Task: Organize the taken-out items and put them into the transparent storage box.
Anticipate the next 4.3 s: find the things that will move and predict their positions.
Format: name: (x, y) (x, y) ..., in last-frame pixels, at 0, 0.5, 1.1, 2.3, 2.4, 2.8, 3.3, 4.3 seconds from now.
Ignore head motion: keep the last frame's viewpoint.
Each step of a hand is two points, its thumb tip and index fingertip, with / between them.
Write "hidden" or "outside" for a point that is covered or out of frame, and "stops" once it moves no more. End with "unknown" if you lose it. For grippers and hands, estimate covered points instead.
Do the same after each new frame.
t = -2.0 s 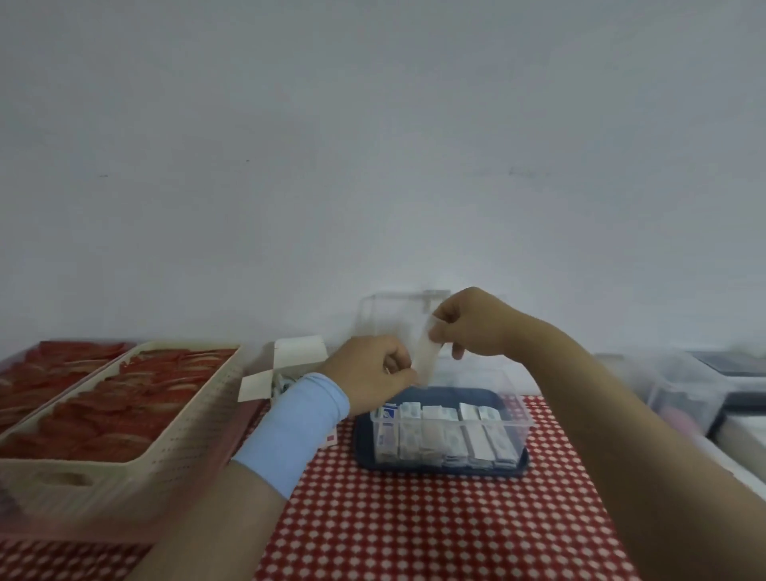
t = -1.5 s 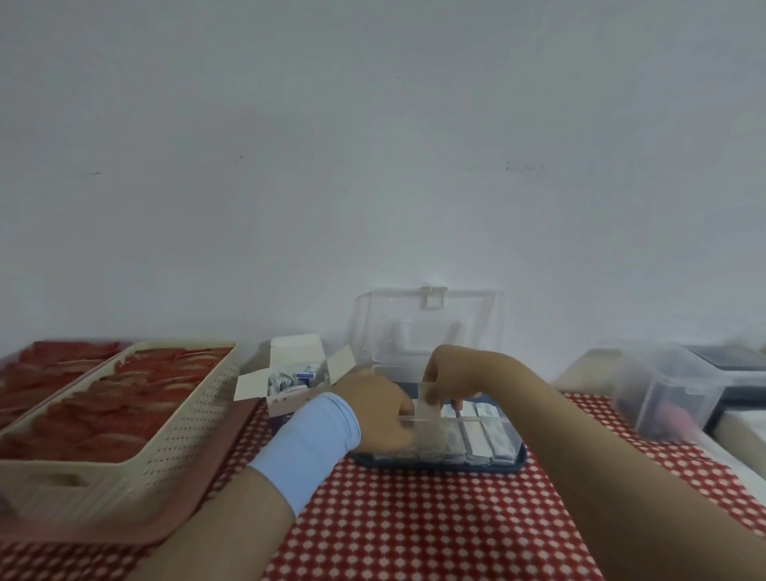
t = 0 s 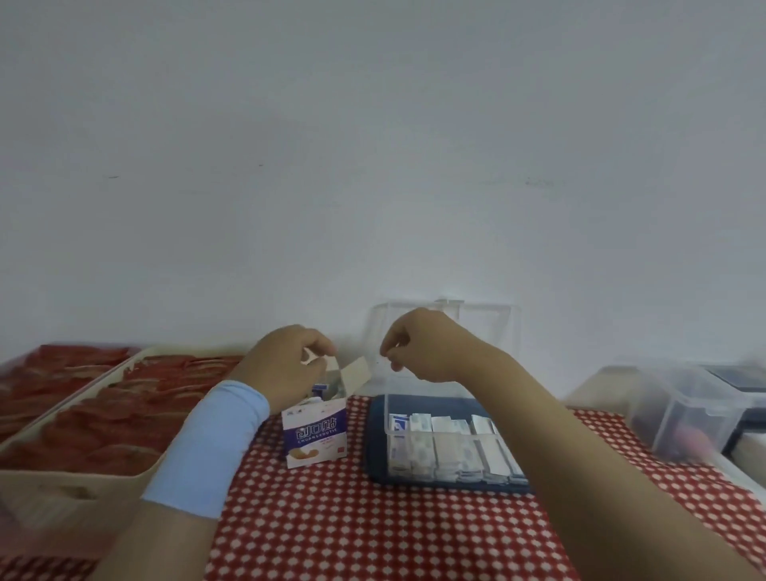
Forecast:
purple and white cardboard bandage box: (315, 425) (291, 430) (314, 431) stops
stack of white wrapped bandages: hidden hidden (293, 382) (283, 359) (285, 358) (314, 374) (394, 378) (470, 445)
left hand: (322, 358)/(337, 353) (300, 415)/(307, 365) (300, 380)/(302, 368) (293, 345)/(313, 350) (297, 348)/(316, 351) (320, 366)/(343, 364) (387, 385)/(385, 381) (455, 462)/(431, 463)
right hand: (396, 349)/(382, 355) (310, 385)/(304, 386) (309, 359)/(297, 356) (275, 408)/(301, 371) (276, 405)/(305, 369) (333, 353)/(322, 345) (403, 355)/(400, 359) (461, 419)/(465, 419)

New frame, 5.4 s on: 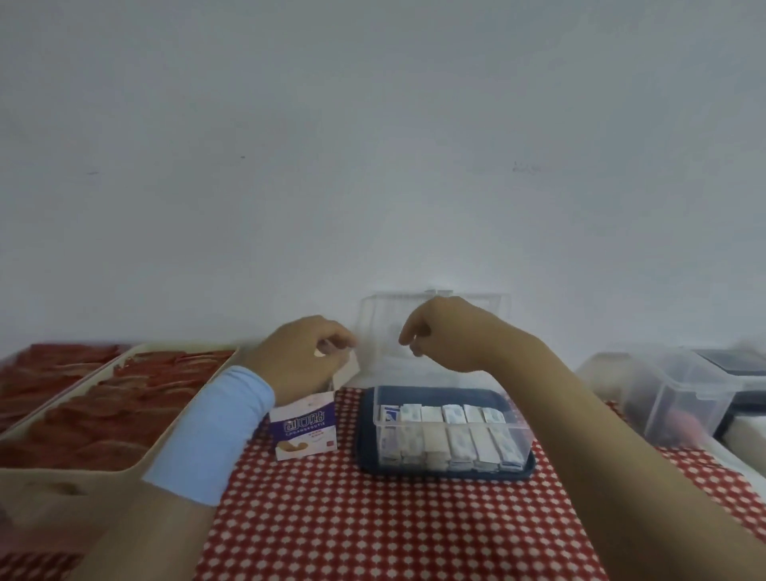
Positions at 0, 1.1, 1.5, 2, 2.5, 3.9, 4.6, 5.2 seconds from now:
stack of white wrapped bandages: hidden (285, 382) (289, 379) (277, 350) (271, 359) (278, 371) (369, 362) (421, 375)
left hand: (347, 349)/(358, 345) (279, 369)/(287, 358) (292, 370)/(286, 375) (278, 338)/(285, 343) (284, 344)/(303, 353) (283, 354)/(309, 356) (367, 366)/(382, 363) (384, 369)/(388, 375)
right hand: (418, 338)/(399, 343) (302, 371)/(293, 378) (301, 364)/(293, 367) (305, 326)/(294, 326) (292, 338)/(278, 319) (300, 342)/(291, 348) (386, 340)/(380, 342) (433, 348)/(431, 358)

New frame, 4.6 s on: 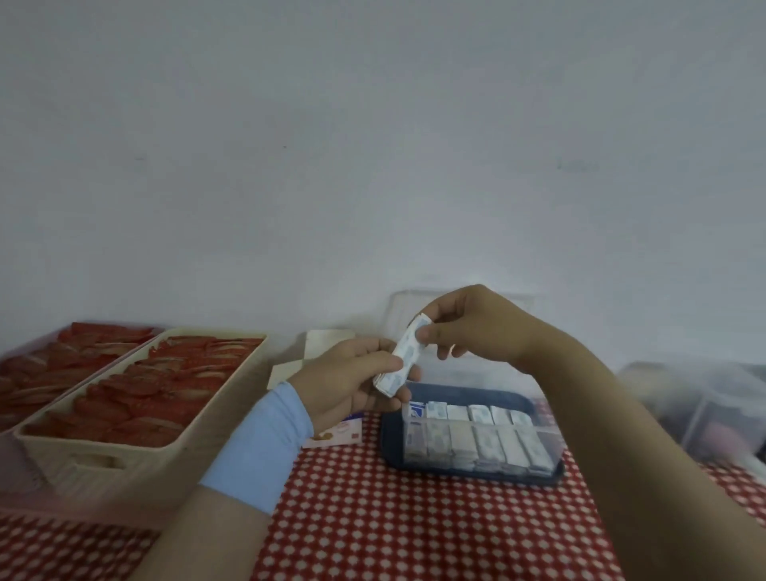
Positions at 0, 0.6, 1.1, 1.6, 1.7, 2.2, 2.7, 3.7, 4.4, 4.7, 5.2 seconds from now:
stack of white wrapped bandages: (403, 356) (451, 372) (531, 397) (546, 440) (548, 443) (544, 441) hidden hidden hidden hidden hidden
stack of blue-printed wrapped bandages: hidden hidden hidden hidden hidden hidden hidden hidden (320, 368) (322, 348) (287, 341)
left hand: (399, 360)/(413, 358) (415, 364)/(418, 370) (491, 393)/(499, 400) (532, 435)/(536, 431) (544, 445)/(530, 445) (518, 436)/(510, 436) (342, 339)/(361, 339) (282, 364)/(309, 359) (305, 360)/(316, 356) (313, 340)/(317, 338) (293, 318)/(303, 326)
right hand: (420, 334)/(413, 336) (463, 346)/(461, 356) (532, 369)/(535, 379) (524, 403)/(532, 403) (531, 406)/(526, 396) (523, 384)/(513, 388) (391, 339)/(378, 344) (288, 378)/(301, 377) (325, 356)/(321, 360) (327, 324)/(323, 326) (307, 304)/(307, 307)

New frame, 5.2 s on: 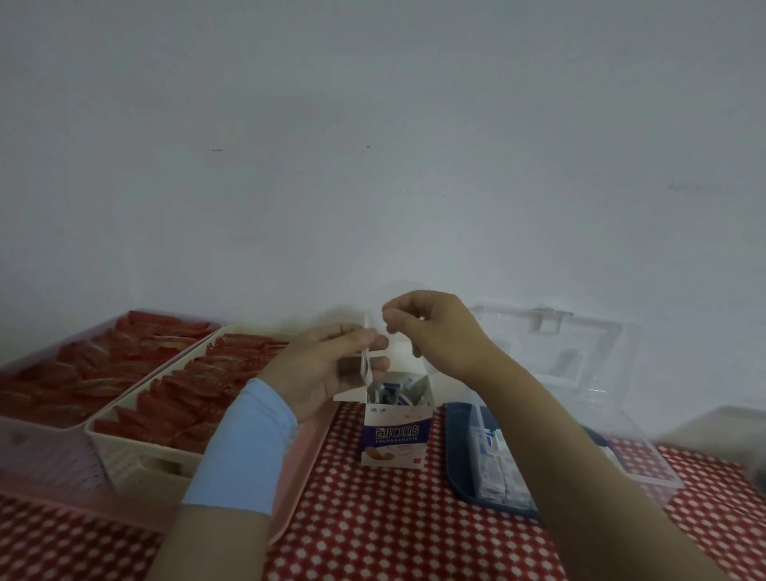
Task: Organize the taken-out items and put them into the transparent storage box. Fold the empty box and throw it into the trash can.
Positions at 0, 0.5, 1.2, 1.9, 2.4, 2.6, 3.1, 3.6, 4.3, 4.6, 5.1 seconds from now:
stack of blue-printed wrapped bandages: (366, 355) (350, 342) (354, 358) (462, 366) (542, 383) (580, 398) (616, 404) (627, 408) (613, 489) (616, 486) hidden
left hand: (376, 331)/(381, 339) (361, 336)/(354, 343) (365, 352)/(363, 360) (454, 350)/(462, 358) (525, 368)/(541, 374) (556, 375)/(584, 382) (605, 378)/(622, 384) (607, 397)/(592, 424) (619, 475)/(601, 486) (630, 497)/(587, 498) (641, 501)/(621, 490)
right hand: (387, 316)/(384, 318) (370, 391)/(385, 388) (377, 380)/(380, 380) (469, 342)/(459, 343) (539, 419)/(547, 396) (562, 464)/(580, 413) (617, 372)/(600, 374) (633, 388)/(627, 390) (582, 440)/(581, 443) (585, 439)/(575, 437) (615, 412)/(587, 412)

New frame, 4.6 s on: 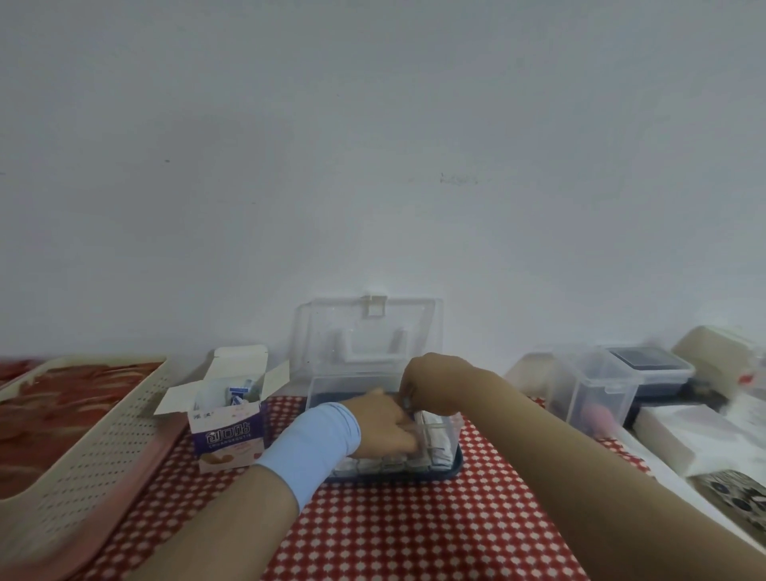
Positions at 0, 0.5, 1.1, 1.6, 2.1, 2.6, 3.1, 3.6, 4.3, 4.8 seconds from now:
purple and white cardboard bandage box: (230, 426) (230, 426) (230, 426) (230, 426) (224, 434) (217, 439) (201, 427) (226, 477) (257, 434) (234, 419)
left hand: (422, 444)/(399, 453) (433, 444)/(429, 439) (431, 447)/(420, 452) (334, 348)/(349, 346) (237, 399)/(224, 361) (225, 432)/(228, 362) (212, 432)/(206, 352) (233, 485)/(264, 398) (244, 450)/(309, 384) (196, 417)/(292, 373)
right hand: (410, 403)/(407, 404) (430, 375)/(413, 379) (424, 401)/(426, 400) (381, 343)/(368, 352) (260, 364)/(246, 366) (224, 398)/(232, 394) (224, 399)/(229, 393) (275, 485)/(262, 489) (320, 435)/(316, 379) (301, 426)/(278, 352)

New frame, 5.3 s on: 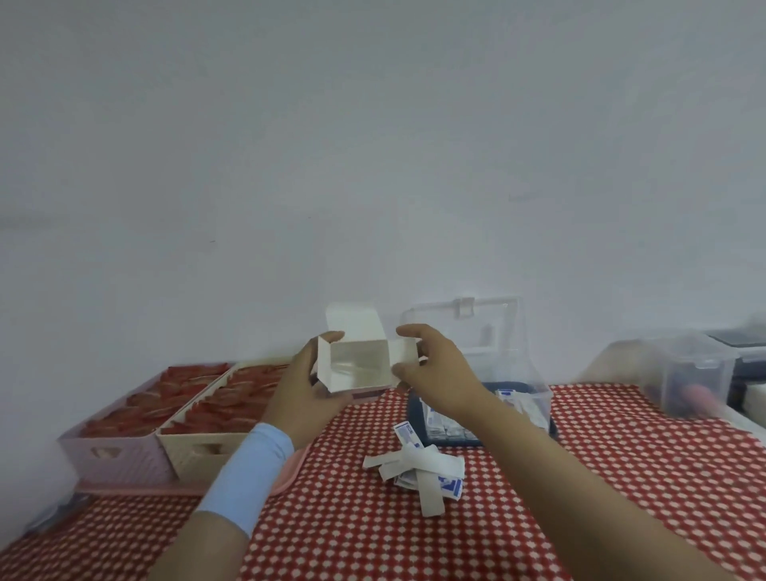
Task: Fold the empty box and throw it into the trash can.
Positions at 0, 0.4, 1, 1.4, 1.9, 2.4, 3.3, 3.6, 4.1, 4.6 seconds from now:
purple and white cardboard bandage box: (360, 363) (346, 362) (337, 368) (346, 382) (355, 409) (351, 405) (355, 409) stops
single beige wrapped bandage: (357, 370) (354, 370) (398, 407) (402, 491) stops
left hand: (359, 393)/(348, 340) (358, 388)/(347, 333) (343, 392)/(329, 336) (345, 404)/(309, 360) (349, 383)/(349, 367) (337, 385)/(340, 361) (345, 389)/(346, 378) (346, 396)/(343, 386) (346, 401)/(349, 391) (335, 385)/(353, 391)
right hand: (401, 365)/(400, 326) (381, 373)/(359, 377) (406, 390)/(386, 410) (404, 356)/(407, 328) (387, 382)/(369, 378) (354, 379)/(363, 366) (370, 385)/(372, 365) (376, 381)/(371, 378) (373, 380)/(362, 366) (360, 403)/(353, 404)

